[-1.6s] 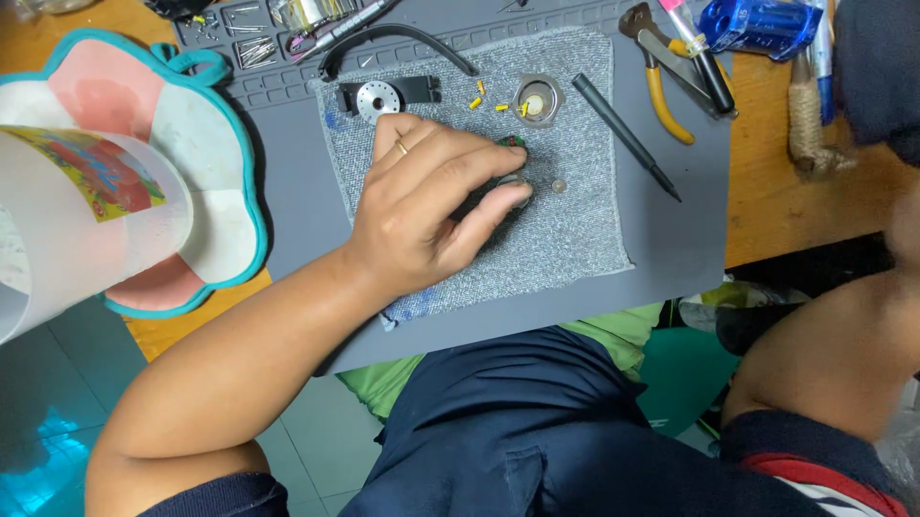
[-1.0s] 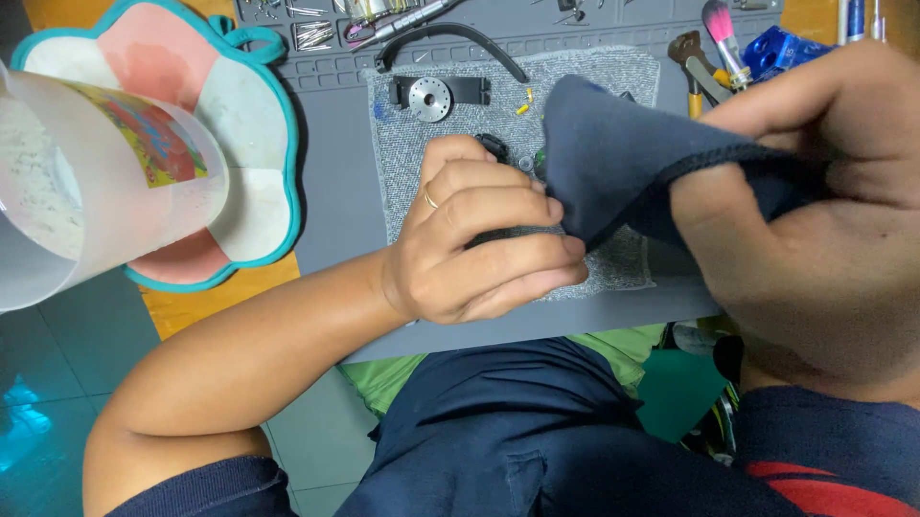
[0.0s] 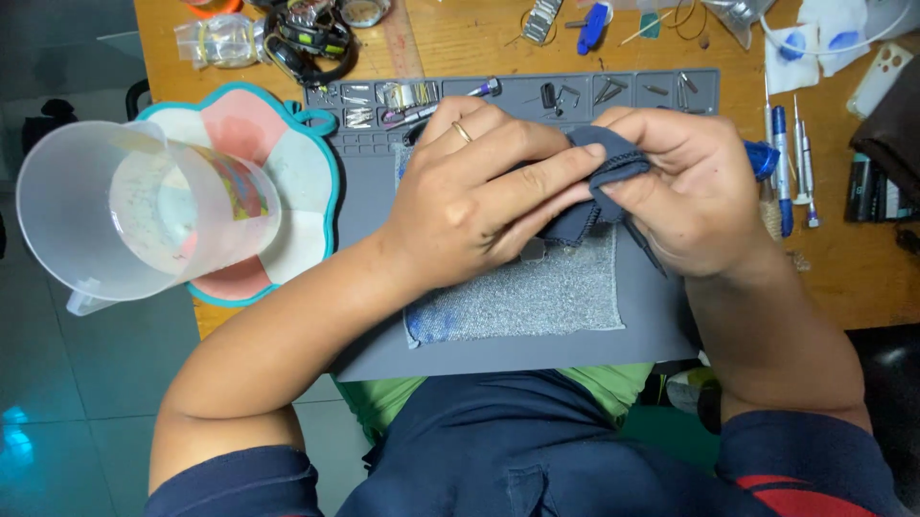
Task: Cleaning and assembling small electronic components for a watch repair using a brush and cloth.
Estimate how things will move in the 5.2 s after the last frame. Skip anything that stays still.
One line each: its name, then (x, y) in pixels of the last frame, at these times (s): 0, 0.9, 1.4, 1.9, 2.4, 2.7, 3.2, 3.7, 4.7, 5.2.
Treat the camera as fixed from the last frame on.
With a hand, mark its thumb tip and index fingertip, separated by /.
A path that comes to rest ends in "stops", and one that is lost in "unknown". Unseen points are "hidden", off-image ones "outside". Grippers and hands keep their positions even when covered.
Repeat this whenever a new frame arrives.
dark navy cleaning cloth: (601, 175) (589, 166) (594, 163) (598, 164) (618, 178) (619, 169) (589, 164) (599, 132) (584, 141) (623, 187)
tiny thin connector strip: hidden hidden hidden hidden hidden hidden hidden (594, 198) (579, 184) (568, 186)
left hand: (583, 188)/(597, 152) (575, 177)/(582, 145) (572, 174)/(585, 137) (558, 180)/(587, 149) (574, 191)/(598, 151) (583, 187)/(600, 174) (584, 183)/(567, 185) (582, 194)/(585, 178) (557, 180)/(550, 193) (541, 190)/(534, 194)
right hand: (593, 172)/(583, 170) (586, 166)/(578, 171) (593, 172)/(578, 168) (584, 190)/(585, 178) (601, 204)/(589, 188) (620, 199)/(606, 198) (609, 212)/(622, 196) (618, 197)/(622, 205) (595, 220)/(614, 200) (725, 182)/(739, 187)

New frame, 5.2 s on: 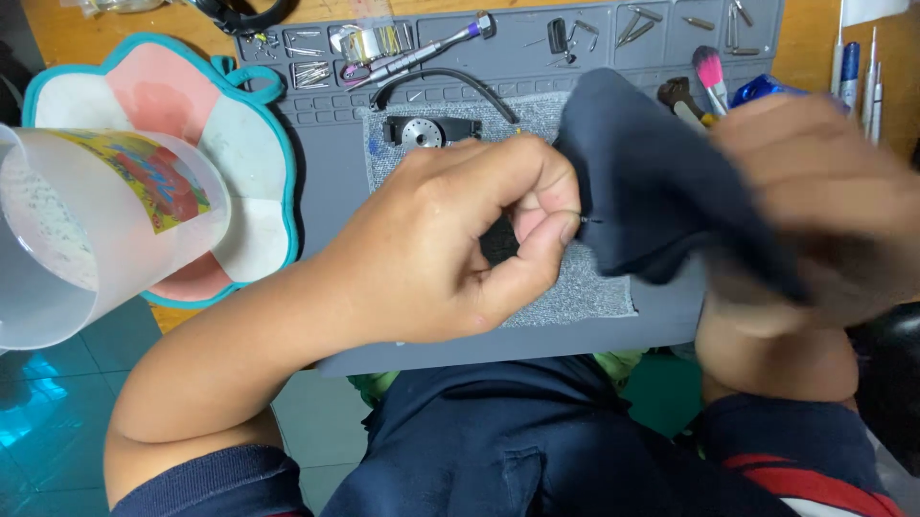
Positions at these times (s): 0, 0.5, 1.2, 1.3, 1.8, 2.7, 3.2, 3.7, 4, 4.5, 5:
dark navy cleaning cloth: (654, 180) (791, 64) (791, 64) (791, 64) (791, 64) hidden hidden hidden hidden hidden hidden
tiny thin connector strip: (589, 220) (535, 226) (548, 237) (552, 239) hidden hidden hidden hidden hidden hidden hidden
left hand: (552, 220)/(542, 231) (517, 233)/(510, 241) (540, 240)/(534, 234) (546, 251)/(540, 235) (553, 261)/(560, 236) (536, 219)/(518, 215) (532, 220)/(518, 214) (531, 218)/(517, 212) (530, 219)/(518, 211) (529, 222)/(517, 208) (526, 217)/(510, 214)
right hand: (794, 183)/(808, 184) (789, 147)/(816, 103) (557, 231)/(560, 236) (564, 233)/(565, 240) (565, 239)/(567, 246) (597, 200)/(605, 159) (582, 212)/(597, 175) (584, 213)/(596, 177) (583, 213)/(597, 173) (561, 250)/(568, 216) (551, 248)/(560, 208)

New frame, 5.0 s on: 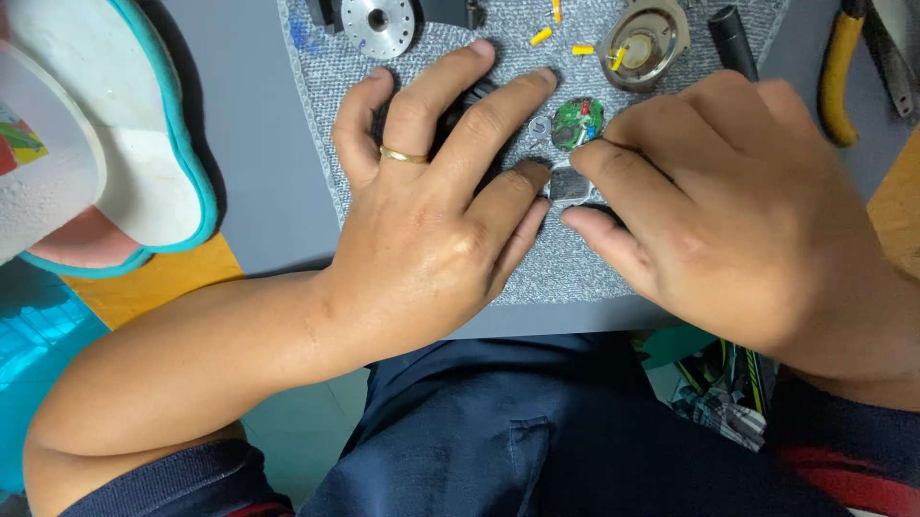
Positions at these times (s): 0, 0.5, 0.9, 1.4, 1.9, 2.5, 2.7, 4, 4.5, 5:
tiny thin connector strip: hidden hidden (588, 248) (593, 295) (585, 242) (567, 240) (557, 272) (538, 185) hidden hidden
left hand: (549, 183)/(524, 177) (540, 183)/(505, 197) (530, 249)/(564, 252) (570, 250)/(558, 288) (571, 275)/(570, 226) (542, 255)/(551, 232) (537, 259)/(549, 263) (470, 171)/(522, 109) (484, 167)/(534, 113) (504, 249)/(498, 238)
right hand: (582, 216)/(602, 161) (580, 212)/(604, 165) (607, 252)/(602, 227) (603, 291)/(598, 288) (587, 241)/(602, 247) (573, 247)/(577, 229) (577, 279)/(602, 247) (543, 195)/(553, 167) (543, 197)/(551, 167) (545, 206)/(552, 175)

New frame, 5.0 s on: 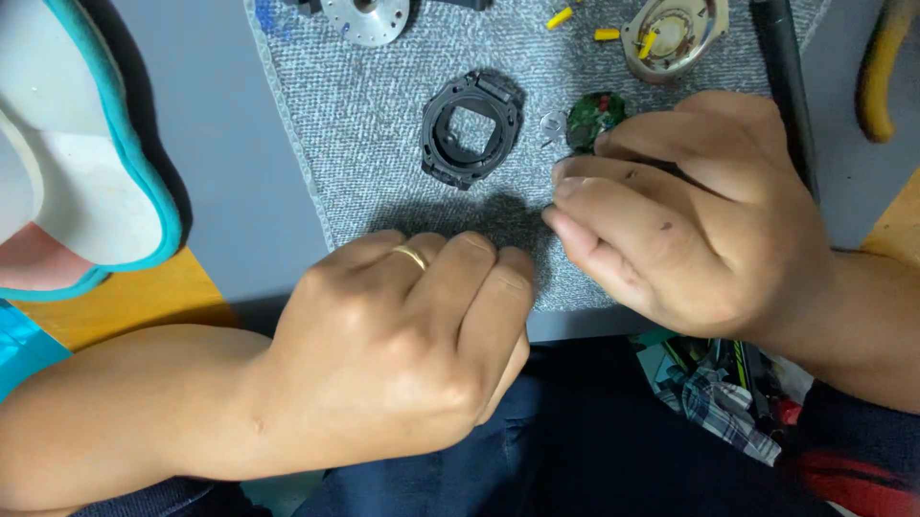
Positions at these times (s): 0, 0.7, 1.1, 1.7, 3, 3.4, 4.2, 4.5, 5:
round green circuit board: (595, 118) (595, 118) (595, 118) (595, 118) (653, 139) (677, 147) (595, 252) (625, 305) hidden
left hand: (518, 277)/(509, 264) (518, 254)/(553, 188) (512, 250)/(554, 189) (529, 250)/(486, 273) (537, 219)/(547, 163) (628, 328)/(680, 132) (642, 284)/(628, 196) (686, 365)/(682, 258) unknown
right hand: (558, 219)/(568, 186) (565, 202)/(562, 170) (566, 202)/(565, 169) (594, 245)/(606, 183) (655, 142)/(672, 110) (659, 172)/(808, 47) outside unknown

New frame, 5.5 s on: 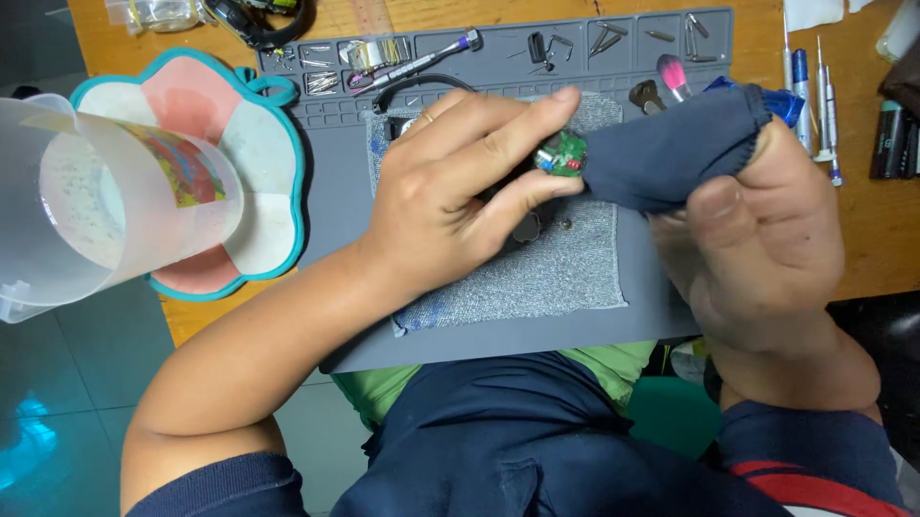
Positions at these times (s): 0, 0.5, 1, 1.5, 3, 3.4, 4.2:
dark navy cleaning cloth: (673, 148) (649, 139) (615, 127) (594, 135) (790, 59) stops
round green circuit board: (561, 154) (565, 175) (535, 206) (536, 207) (525, 181) (523, 179) (512, 151)
pink-bristled brush with black handle: (674, 79) (674, 79) (674, 79) (674, 79) (674, 79) (662, 92) (514, 19)
left hand: (574, 183)/(568, 103) (572, 208)/(572, 130) (555, 230)/(527, 195) (553, 228)/(497, 204) (530, 210)/(545, 145) (527, 209)/(537, 141) (528, 172)/(511, 123)
right hand: (706, 182)/(656, 131) (673, 174)/(628, 143) (603, 217)/(599, 209) (589, 221)/(586, 214) (726, 130)/(767, 122) (728, 151)/(730, 134) (650, 149)/(646, 140)

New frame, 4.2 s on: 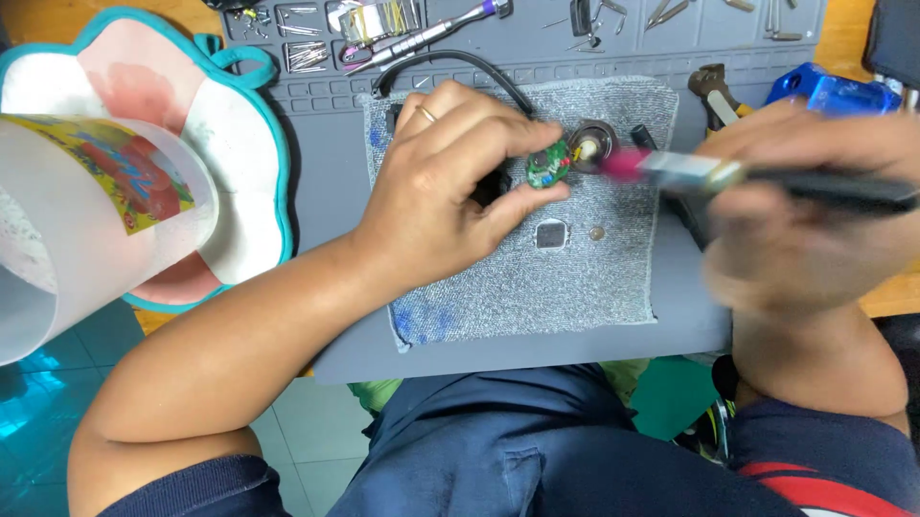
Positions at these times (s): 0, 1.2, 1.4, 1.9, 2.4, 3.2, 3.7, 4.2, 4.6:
round green circuit board: (546, 164) (546, 163) (548, 161) (556, 166) (552, 180) (548, 180) (568, 174) (555, 185) (566, 180)
pink-bristled brush with black handle: (733, 172) (646, 199) (651, 162) (643, 189) (688, 218) (685, 186) (640, 208) (681, 225) (635, 221)
left hand: (569, 198)/(552, 136) (571, 185)/(552, 136) (576, 183)/(553, 134) (578, 190)/(541, 159) (577, 198)/(540, 167) (580, 212)/(546, 161) (572, 208)/(567, 160) (577, 212)/(560, 163) (569, 202)/(558, 164)
right hand: (734, 181)/(725, 163) (622, 231)/(643, 198) (636, 203)/(645, 167) (641, 203)/(666, 166) (653, 224)/(686, 189) (670, 210)/(700, 188) (633, 225)/(658, 192) (645, 229)/(675, 195) (625, 225)/(654, 197)

